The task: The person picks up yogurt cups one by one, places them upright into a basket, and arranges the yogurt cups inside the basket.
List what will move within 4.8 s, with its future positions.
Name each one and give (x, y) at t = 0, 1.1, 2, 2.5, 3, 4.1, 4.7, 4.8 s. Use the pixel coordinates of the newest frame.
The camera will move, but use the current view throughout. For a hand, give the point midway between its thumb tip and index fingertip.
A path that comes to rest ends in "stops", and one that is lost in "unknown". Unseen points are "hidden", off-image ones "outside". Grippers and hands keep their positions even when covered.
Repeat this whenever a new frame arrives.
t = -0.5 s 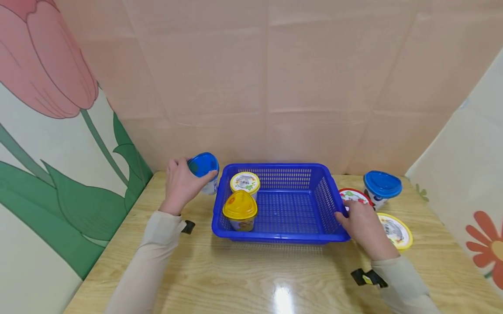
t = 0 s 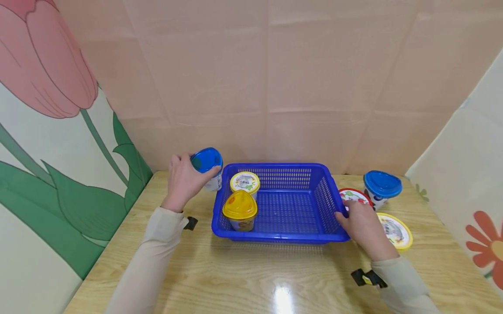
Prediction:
yogurt cup with blue lid: (209, 167) (239, 159) (262, 167) (269, 167) (273, 171) (276, 180) (275, 184) (275, 184)
left hand: (215, 161) (245, 151) (268, 157) (276, 157) (281, 160) (286, 171) stops

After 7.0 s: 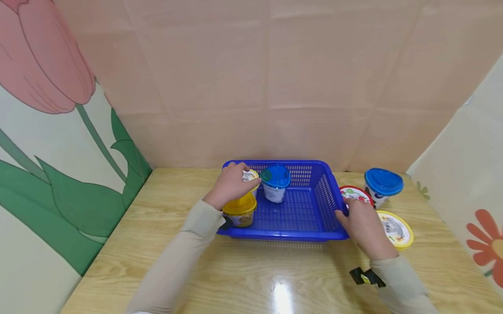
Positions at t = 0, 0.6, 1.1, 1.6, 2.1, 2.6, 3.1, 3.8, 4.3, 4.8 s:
left hand: (264, 176) (247, 199) (247, 203) (248, 204) (242, 194) (222, 191) (223, 198) (226, 198) stops

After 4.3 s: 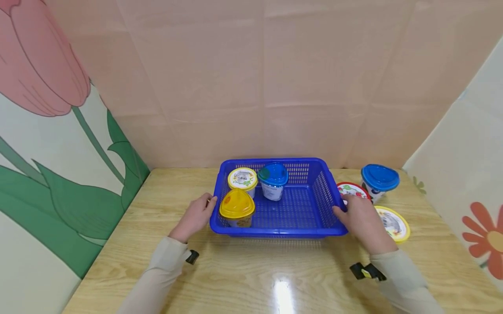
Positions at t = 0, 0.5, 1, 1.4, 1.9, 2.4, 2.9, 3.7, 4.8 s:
yogurt cup with round yellow-rimmed lid: (391, 225) (391, 225) (391, 225) (391, 225) (372, 225) (373, 225) (374, 226) (376, 213) (333, 182)
right hand: (346, 203) (352, 204) (374, 204) (389, 214) (395, 223) (396, 227) (398, 226) (405, 214) (358, 181)

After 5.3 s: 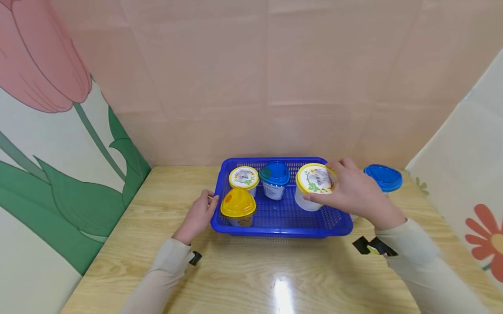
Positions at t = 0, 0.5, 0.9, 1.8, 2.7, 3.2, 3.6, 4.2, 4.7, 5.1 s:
yogurt cup with round yellow-rimmed lid: (314, 185) (291, 190) (280, 192) (274, 198) (270, 203) (272, 205) stops
right hand: (326, 182) (304, 188) (291, 191) (284, 197) (282, 201) (282, 202) (283, 210) (283, 213) stops

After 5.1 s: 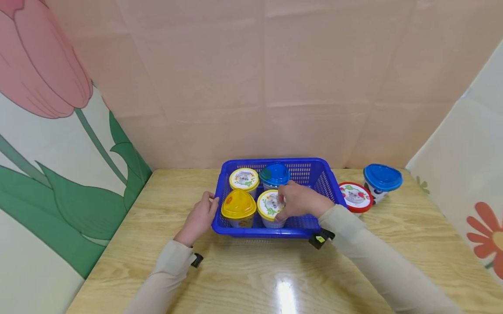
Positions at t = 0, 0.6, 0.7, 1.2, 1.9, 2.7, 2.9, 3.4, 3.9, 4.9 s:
yogurt cup with round red-rimmed lid: (355, 198) (355, 198) (355, 198) (355, 198) (355, 198) (352, 196) (352, 196) (355, 198) (359, 199) (362, 189)
right hand: (287, 212) (299, 198) (305, 195) (342, 184) (370, 196) (366, 197) (366, 198) (369, 199) (374, 202) (380, 190)

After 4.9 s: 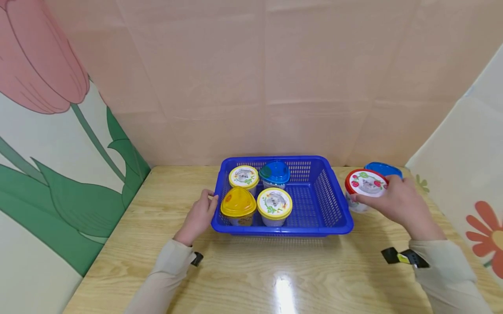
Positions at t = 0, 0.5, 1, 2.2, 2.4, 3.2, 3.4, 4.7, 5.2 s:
yogurt cup with round red-rimmed lid: (365, 188) (366, 180) (356, 170) (321, 163) (318, 164) (308, 175) (306, 177) (302, 182) (302, 182)
right hand: (381, 189) (381, 181) (372, 172) (336, 165) (333, 166) (323, 171) (321, 173) (312, 181) (312, 182)

